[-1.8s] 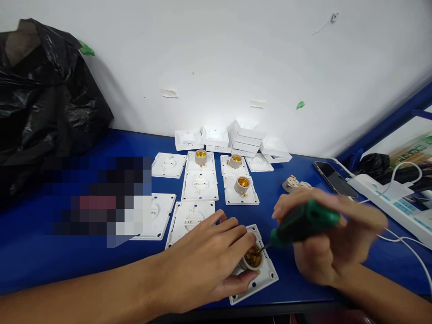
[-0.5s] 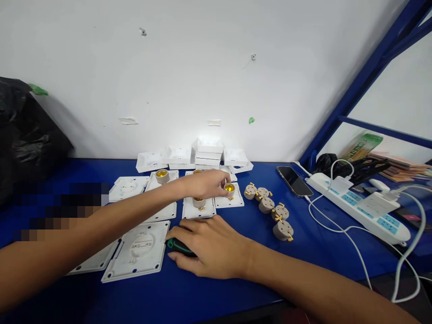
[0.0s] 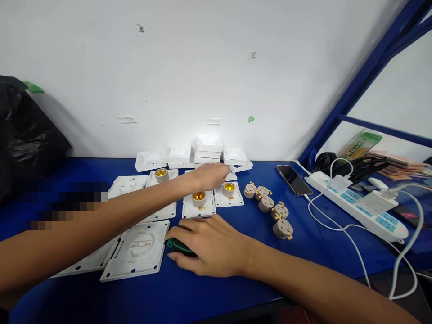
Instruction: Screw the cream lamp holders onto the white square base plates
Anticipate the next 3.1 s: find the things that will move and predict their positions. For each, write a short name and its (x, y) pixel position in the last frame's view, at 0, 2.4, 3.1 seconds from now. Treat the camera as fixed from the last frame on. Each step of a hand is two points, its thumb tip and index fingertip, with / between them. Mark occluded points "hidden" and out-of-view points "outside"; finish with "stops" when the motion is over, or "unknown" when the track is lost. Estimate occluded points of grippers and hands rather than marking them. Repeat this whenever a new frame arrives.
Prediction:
green-handled screwdriver: (181, 247) (202, 208) (204, 227)
white square base plate: (228, 173) (208, 253) (206, 259)
left hand: (228, 184)/(227, 179) (209, 232)/(209, 228) (201, 261)/(190, 261)
right hand: (169, 259)/(169, 244) (197, 214)/(188, 196) (195, 231)/(200, 228)

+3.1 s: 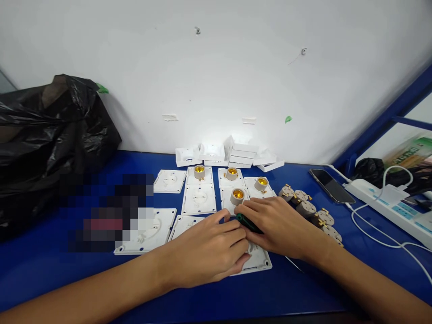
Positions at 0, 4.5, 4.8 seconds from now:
green-handled screwdriver: (248, 223) (266, 203) (309, 159)
right hand: (241, 226)/(244, 224) (250, 201)/(243, 205) (297, 156)/(287, 158)

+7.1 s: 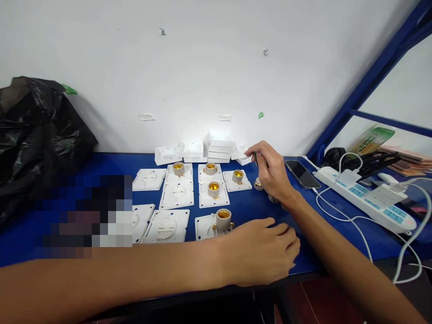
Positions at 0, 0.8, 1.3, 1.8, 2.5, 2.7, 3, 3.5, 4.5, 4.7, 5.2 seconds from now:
green-handled screwdriver: (257, 160) (249, 166) (247, 177) (243, 177) (242, 175) (241, 174) (240, 173) (240, 173) (246, 174) (245, 174) (240, 176)
cream lamp holder: (223, 221) (222, 219) (221, 218) (215, 232) stops
left hand: (293, 262)/(296, 239) (239, 223)/(240, 211) (227, 227)/(227, 214) (220, 244)/(218, 231) (216, 243)/(224, 227) (216, 242)/(223, 227) (215, 243)/(217, 232) (218, 243)/(218, 233) (218, 247)/(217, 236) (219, 244)/(220, 232) (217, 246)/(224, 230)
right hand: (259, 154)/(245, 157) (250, 160)/(238, 164) (257, 163)/(240, 164) (251, 163)/(239, 162) (245, 166)/(239, 158) (244, 166)/(238, 158) (242, 167)/(236, 159) (234, 173)/(234, 162) (238, 174)/(237, 165) (241, 172)/(236, 163) (233, 177)/(230, 163)

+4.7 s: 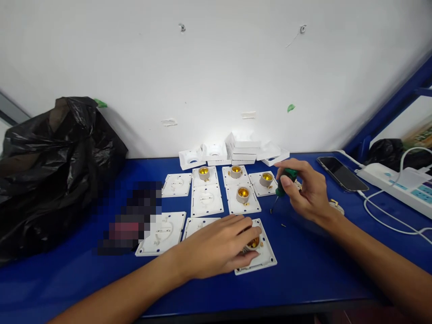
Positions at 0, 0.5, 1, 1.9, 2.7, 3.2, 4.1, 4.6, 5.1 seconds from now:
green-handled screwdriver: (286, 182) (281, 185) (280, 184) (286, 179) (285, 177) (291, 179) (279, 192) (278, 197) (287, 191)
cream lamp holder: (252, 241) (251, 242) (252, 245) (255, 251) (254, 251) (254, 250) (255, 246) stops
left hand: (259, 257)/(257, 243) (257, 258)/(262, 241) (259, 264)/(263, 244) (261, 268)/(266, 251) (260, 272)/(265, 250) (257, 274)/(261, 247) (248, 244)/(260, 245) (248, 259)/(262, 244) (252, 254)/(263, 249)
right hand: (280, 179)/(275, 169) (271, 184)/(269, 170) (267, 187)/(267, 173) (273, 177)/(275, 166) (273, 170)/(274, 165) (276, 175)/(278, 169) (266, 184)/(267, 179) (263, 192)/(265, 184) (276, 180)/(277, 175)

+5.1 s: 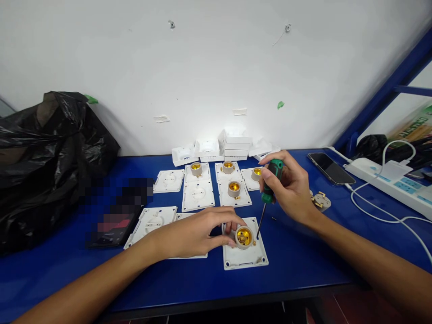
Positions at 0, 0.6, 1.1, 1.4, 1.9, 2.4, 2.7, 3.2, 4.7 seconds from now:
green-handled screwdriver: (271, 181) (257, 197) (258, 192) (262, 180) (267, 178) (267, 180) (264, 185) (271, 189) (279, 196)
left hand: (240, 244)/(250, 239) (245, 259)/(248, 234) (240, 225)/(239, 225) (232, 216)/(239, 217) (236, 220)/(243, 221) (250, 259)/(247, 229) (248, 253)/(245, 229) stops
right hand: (261, 170)/(263, 166) (242, 195)/(245, 188) (244, 185)/(247, 181) (251, 167)/(253, 168) (261, 163)/(262, 165) (261, 165)/(262, 165) (258, 172)/(261, 170) (262, 181)/(268, 174) (265, 191)/(272, 183)

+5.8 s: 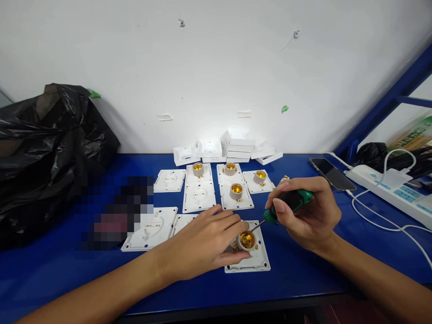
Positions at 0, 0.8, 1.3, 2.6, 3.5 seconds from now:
green-handled screwdriver: (286, 205) (280, 204) (268, 205) stops
left hand: (250, 258)/(247, 235) (251, 256)/(248, 235) (253, 255)/(245, 237) (252, 253)/(245, 238) (251, 254)/(242, 242)
right hand: (270, 203)/(280, 193) (264, 208)/(271, 189) (253, 222)/(262, 181) (254, 225)/(268, 182) (254, 228)/(263, 186)

